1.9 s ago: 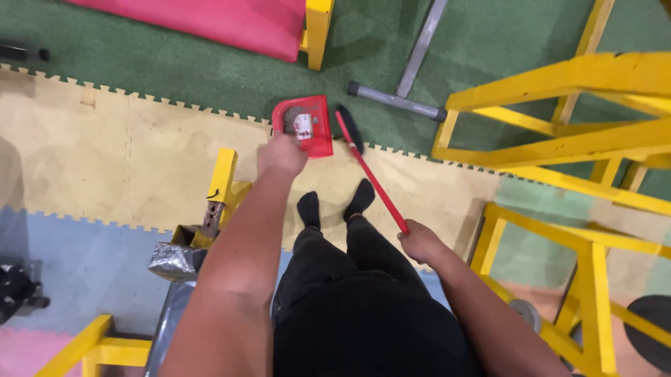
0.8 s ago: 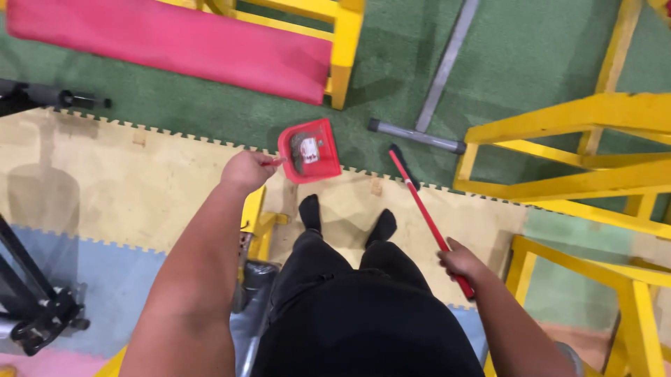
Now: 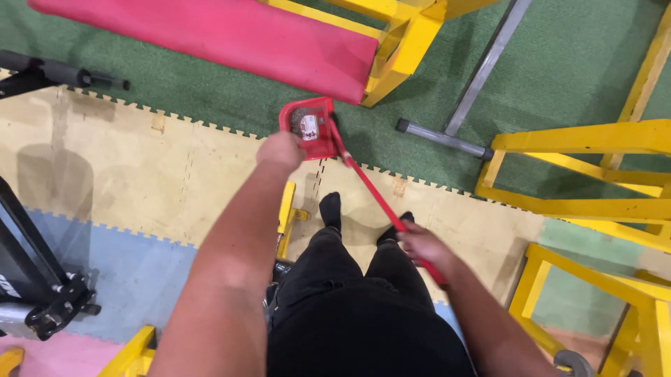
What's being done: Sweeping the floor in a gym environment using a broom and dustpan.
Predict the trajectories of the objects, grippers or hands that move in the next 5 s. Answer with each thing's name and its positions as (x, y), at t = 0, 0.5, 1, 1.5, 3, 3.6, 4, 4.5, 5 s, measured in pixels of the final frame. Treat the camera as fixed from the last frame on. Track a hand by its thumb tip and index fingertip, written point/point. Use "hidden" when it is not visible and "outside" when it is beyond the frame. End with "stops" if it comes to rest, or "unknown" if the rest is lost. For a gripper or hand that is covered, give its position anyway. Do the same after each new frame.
red long-handled dustpan: (308, 128) (303, 127) (300, 125) (298, 123) (292, 120) (293, 123) (290, 123) (268, 124) (230, 146)
red broom with black bristles: (380, 199) (487, 232) (410, 200) (443, 160) (461, 213) (424, 208) (395, 199) (433, 189) (426, 170)
left hand: (304, 155)/(300, 146) (304, 152)/(303, 147) (299, 154)/(297, 150) (298, 153)/(299, 148) (301, 151)/(301, 149) (299, 156)/(300, 153) (299, 154)/(299, 152) (231, 167)/(231, 158) (224, 181)/(219, 177)
right hand: (399, 236)/(401, 222) (490, 251)/(492, 257) (436, 237)/(432, 225) (447, 191)/(449, 184) (471, 236)/(472, 239) (451, 242)/(445, 231) (397, 222)/(401, 225) (458, 221)/(452, 211) (444, 187)/(454, 196)

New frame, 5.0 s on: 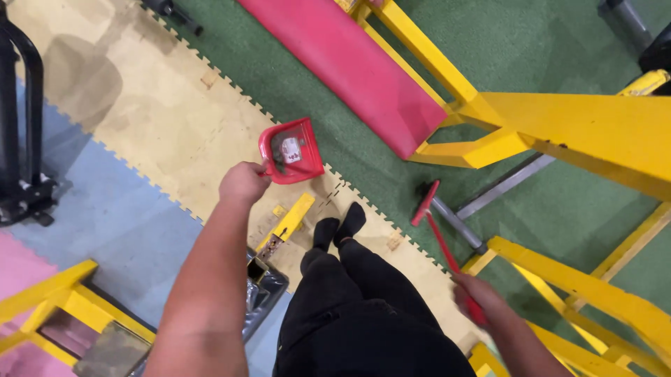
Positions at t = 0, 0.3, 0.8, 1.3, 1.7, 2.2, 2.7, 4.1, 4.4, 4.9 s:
red long-handled dustpan: (291, 151) (292, 151) (262, 125) (232, 86) (222, 79) (218, 79) (214, 78) (209, 81) (199, 100) (165, 137)
red broom with black bristles: (447, 252) (388, 217) (462, 246) (339, 171) (390, 181) (322, 154) (323, 153) (306, 144) (323, 116) (252, 26)
left hand: (272, 180)/(267, 173) (281, 181)/(279, 173) (230, 152)/(227, 146) (247, 117)/(244, 119) (237, 110)/(235, 109) (247, 104)/(245, 112) (240, 111)/(243, 112) (235, 107)/(239, 109) (187, 156)/(186, 148) (188, 180)/(182, 179)
right hand: (455, 275)/(462, 287) (383, 231)/(387, 236) (496, 276)/(502, 288) (334, 178)/(342, 179) (403, 195)/(407, 201) (338, 178)/(336, 176) (324, 170)/(326, 171) (323, 170)/(323, 168) (351, 157)/(355, 137) (284, 44)/(287, 43)

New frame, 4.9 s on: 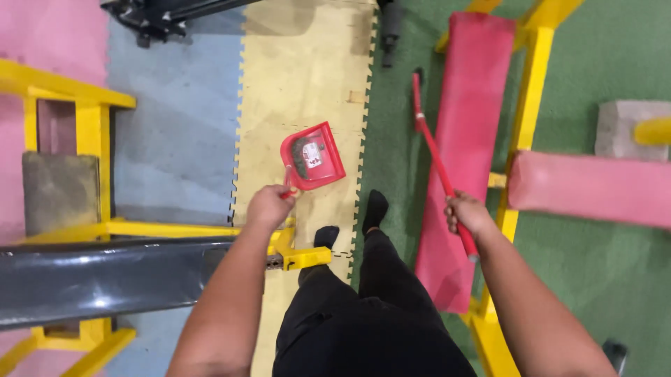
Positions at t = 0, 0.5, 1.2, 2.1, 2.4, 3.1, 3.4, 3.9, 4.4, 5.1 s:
red long-handled dustpan: (312, 157) (314, 151) (296, 107) (175, 51) (164, 46) (163, 51) (154, 54) (141, 47) (142, 60) (119, 81)
red broom with black bristles: (439, 164) (395, 201) (484, 103) (273, 100) (322, 66) (279, 81) (342, 26) (289, 46) outside (184, 10)
left hand: (293, 199)/(288, 189) (309, 192)/(306, 184) (255, 150)/(248, 147) (170, 80)/(171, 76) (149, 76)/(150, 75) (140, 90)/(140, 88) (129, 109)/(133, 111) (134, 97)/(137, 102) (147, 112)/(149, 117) (137, 126)/(136, 131)
right hand: (445, 200)/(445, 196) (419, 226)/(412, 220) (501, 112)/(511, 119) (288, 122)/(290, 123) (348, 90)/(353, 95) (299, 97)/(308, 91) (350, 42)/(353, 49) (303, 73)/(305, 77) outside outside

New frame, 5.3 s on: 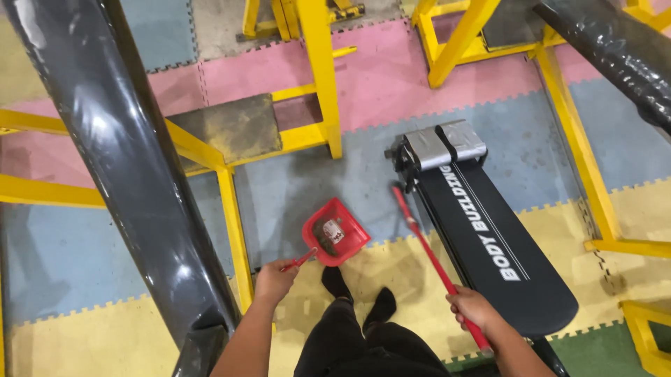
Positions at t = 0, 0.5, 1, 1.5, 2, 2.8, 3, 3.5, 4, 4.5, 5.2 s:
red long-handled dustpan: (334, 232) (309, 221) (320, 203) (329, 177) (336, 184) (331, 252) (330, 273) (324, 289) (318, 323) (305, 323) (264, 307)
red broom with black bristles: (437, 266) (374, 244) (422, 150) (394, 70) (401, 128) (407, 157) (394, 206) (372, 174) (363, 275) (354, 197) (298, 214)
left hand: (296, 267)/(292, 264) (294, 253)/(292, 249) (310, 241)/(310, 238) (357, 215)/(350, 212) (365, 206)/(364, 208) (346, 279)/(337, 277) (347, 292)/(338, 289) (335, 327)/(330, 320) (336, 350)/(326, 345) (315, 359)/(312, 355) (284, 320)/(280, 320)
right hand: (448, 297)/(446, 288) (396, 273)/(395, 263) (442, 165)/(438, 161) (416, 77)/(419, 79) (444, 144)/(432, 130) (468, 151)/(469, 144) (447, 217)/(436, 205) (429, 162)/(415, 149) (418, 262)/(407, 255) (411, 188)/(415, 187) (331, 186)/(322, 190)

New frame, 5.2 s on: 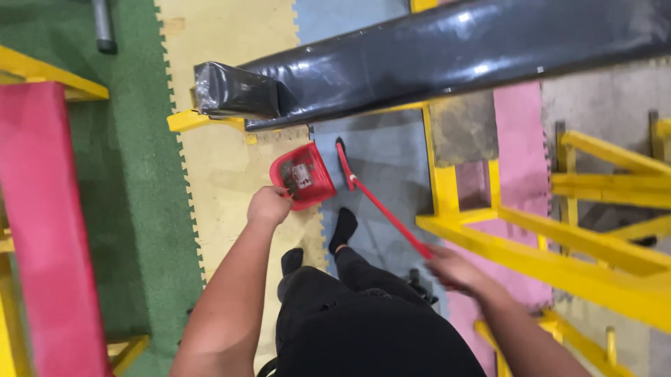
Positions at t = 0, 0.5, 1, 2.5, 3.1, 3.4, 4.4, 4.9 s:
red long-handled dustpan: (302, 177) (302, 180) (277, 195) (145, 278) (145, 279) (151, 285) (198, 320) (148, 285)
red broom with black bristles: (394, 220) (413, 175) (414, 213) (295, 203) (210, 237) (160, 164) (220, 273) (155, 170)
left hand: (288, 200)/(286, 192) (293, 216)/(288, 206) (250, 241)/(249, 231) (147, 310)/(145, 298) (150, 325)/(149, 316) (168, 357)/(171, 349) (211, 343)/(212, 343) (165, 347)/(168, 343)
right hand: (426, 265)/(417, 249) (435, 218)/(424, 217) (471, 245)/(463, 242) (333, 237)/(338, 218) (267, 247)/(265, 229) (218, 155)/(217, 147) (253, 231)/(245, 223) (211, 156)/(211, 154)

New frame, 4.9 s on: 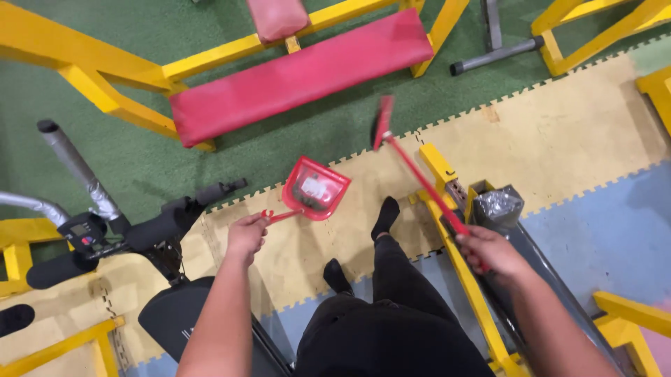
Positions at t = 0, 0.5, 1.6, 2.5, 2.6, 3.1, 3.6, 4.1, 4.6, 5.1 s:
red long-handled dustpan: (315, 190) (331, 114) (304, 96) (284, 94) (283, 93) (291, 93) (369, 66) (461, 57) (469, 65) (484, 42)
red broom with black bristles: (428, 187) (489, 124) (439, 116) (404, 106) (409, 98) (352, 132) (514, 117) (560, 215) (472, 127) (562, 154)
left hand: (267, 220)/(267, 217) (303, 139)/(300, 140) (268, 113)/(268, 114) (272, 109)/(269, 108) (271, 109)/(266, 108) (266, 108)/(268, 108) (331, 86)/(330, 85) (421, 64)/(421, 61) (451, 68)/(447, 64) (452, 41)/(453, 38)
right hand: (460, 238)/(454, 229) (502, 164)/(505, 173) (461, 158)/(468, 145) (422, 145)/(432, 130) (412, 139)/(423, 134) (385, 176)/(394, 160) (507, 180)/(524, 175) (542, 234)/(542, 246) (470, 170)/(474, 170) (531, 183)/(530, 195)

